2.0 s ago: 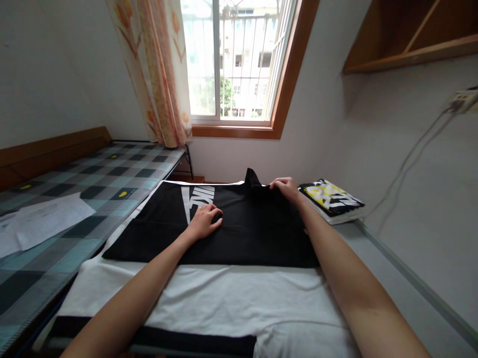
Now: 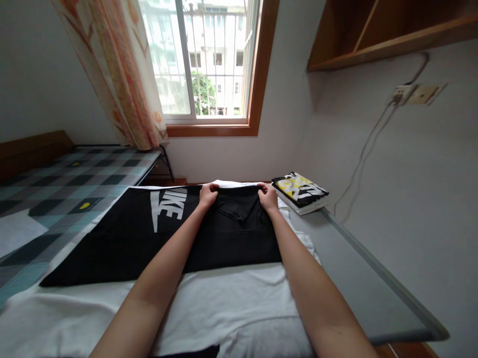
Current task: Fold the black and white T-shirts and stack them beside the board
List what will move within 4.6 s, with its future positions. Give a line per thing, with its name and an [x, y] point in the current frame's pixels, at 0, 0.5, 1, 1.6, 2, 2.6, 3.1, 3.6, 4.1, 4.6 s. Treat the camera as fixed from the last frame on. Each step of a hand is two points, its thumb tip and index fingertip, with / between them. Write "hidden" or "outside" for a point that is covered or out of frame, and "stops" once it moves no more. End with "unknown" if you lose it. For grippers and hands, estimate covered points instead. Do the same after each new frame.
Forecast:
black Nike T-shirt: [178, 226] [178, 225] [178, 226] [179, 227] [179, 227] [176, 227] [185, 228] [186, 228] stops
left hand: [216, 194]/[219, 187] [213, 184]/[216, 179] [216, 187]/[216, 182] [232, 201]/[231, 191] [233, 201]/[227, 190] [211, 192]/[212, 185] [180, 192]/[181, 187] [147, 195]/[154, 190] [141, 194]/[145, 192] [128, 195]/[131, 194]
right hand: [260, 191]/[256, 185] [262, 186]/[260, 180] [259, 187]/[257, 183] [236, 200]/[240, 190] [236, 200]/[240, 190] [237, 201]/[238, 194] [238, 199]/[240, 192] [248, 194]/[247, 187] stops

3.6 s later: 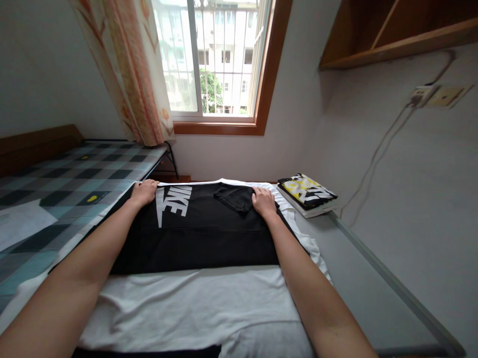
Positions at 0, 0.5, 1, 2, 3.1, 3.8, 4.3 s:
black Nike T-shirt: [190, 225] [194, 225] [193, 224] [197, 225] [195, 233] stops
left hand: [153, 190]/[160, 186] [147, 189]/[151, 188] [135, 190]/[137, 189] [135, 199]/[138, 196] [97, 222]/[108, 217] [98, 235]/[110, 230] [97, 235]/[108, 232]
right hand: [254, 194]/[253, 187] [254, 194]/[254, 185] [254, 193]/[256, 186] [259, 191]/[256, 186] [278, 208]/[273, 207] [282, 220]/[277, 220] [286, 225]/[279, 225]

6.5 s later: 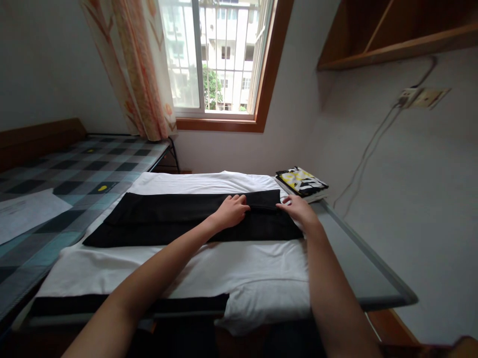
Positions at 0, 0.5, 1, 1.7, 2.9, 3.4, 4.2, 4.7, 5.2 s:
black Nike T-shirt: [198, 216] [197, 217] [197, 217] [197, 216] [201, 219] [203, 217] [206, 210] [209, 205] [208, 204]
left hand: [245, 215]/[250, 212] [240, 207]/[249, 209] [247, 216]/[246, 214] [243, 208]/[250, 205] [209, 206]/[212, 197] [148, 198]/[147, 193] [136, 188]/[136, 187] [157, 188]/[157, 183] [190, 204]/[189, 194]
right hand: [278, 205]/[282, 203] [279, 220]/[279, 220] [281, 217]/[279, 217] [273, 208]/[270, 204] [242, 211]/[245, 196] [252, 199]/[255, 191] [271, 186]/[273, 183] [270, 183]/[274, 177] [245, 199]/[246, 190]

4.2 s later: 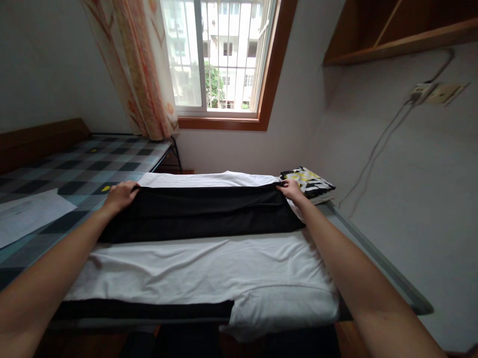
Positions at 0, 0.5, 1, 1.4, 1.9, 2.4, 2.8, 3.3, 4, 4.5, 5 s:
left hand: [138, 190]/[139, 188] [160, 189]/[159, 183] [193, 205]/[191, 195] [192, 204]/[190, 195] [155, 198]/[147, 196] [143, 202]/[133, 199] [141, 202]/[135, 200] [141, 203]/[136, 202] [142, 203]/[137, 202] [138, 201]/[132, 199] [144, 201]/[134, 199]
right hand: [275, 187]/[277, 184] [274, 183]/[278, 178] [248, 200]/[250, 190] [252, 198]/[254, 189] [257, 196]/[257, 190] [258, 197]/[257, 191] [256, 198]/[257, 197] [256, 200]/[256, 200] stops

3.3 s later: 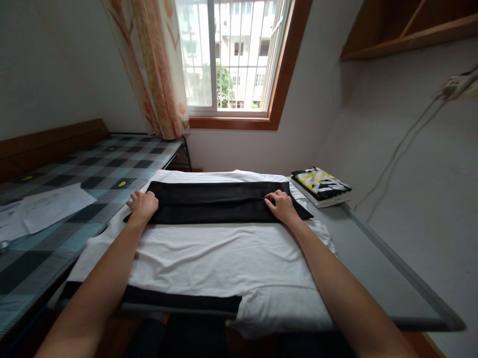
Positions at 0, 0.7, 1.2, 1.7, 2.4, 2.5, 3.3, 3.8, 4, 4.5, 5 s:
black Nike T-shirt: [220, 202] [220, 202] [220, 202] [220, 202] [219, 202] [219, 202] [219, 203] [219, 202] [219, 202] [220, 202] [229, 203]
left hand: [154, 198]/[149, 197] [155, 198]/[151, 197] [152, 196]/[146, 194] [157, 196]/[148, 194] [151, 198]/[149, 191] [150, 200]/[150, 191] [150, 204]/[153, 196] [156, 201]/[157, 196] [156, 198]/[155, 194] [151, 200]/[154, 195] [182, 197]/[182, 192]

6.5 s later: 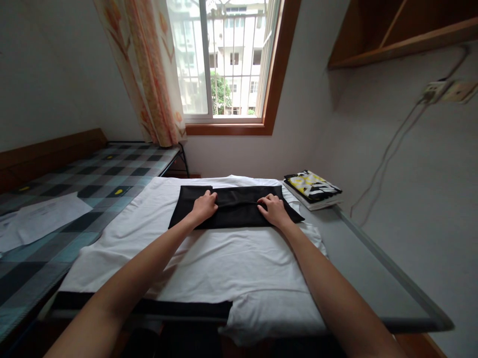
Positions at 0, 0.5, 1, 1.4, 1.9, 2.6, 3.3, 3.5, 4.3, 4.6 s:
left hand: [217, 204]/[217, 200] [207, 204]/[202, 195] [211, 207]/[204, 206] [206, 206]/[205, 207] [216, 209]/[214, 208] [211, 206]/[214, 202] [210, 205]/[210, 195] [211, 206]/[210, 198] [212, 208]/[212, 199] [212, 208]/[214, 202]
right hand: [258, 205]/[257, 202] [243, 212]/[242, 202] stops

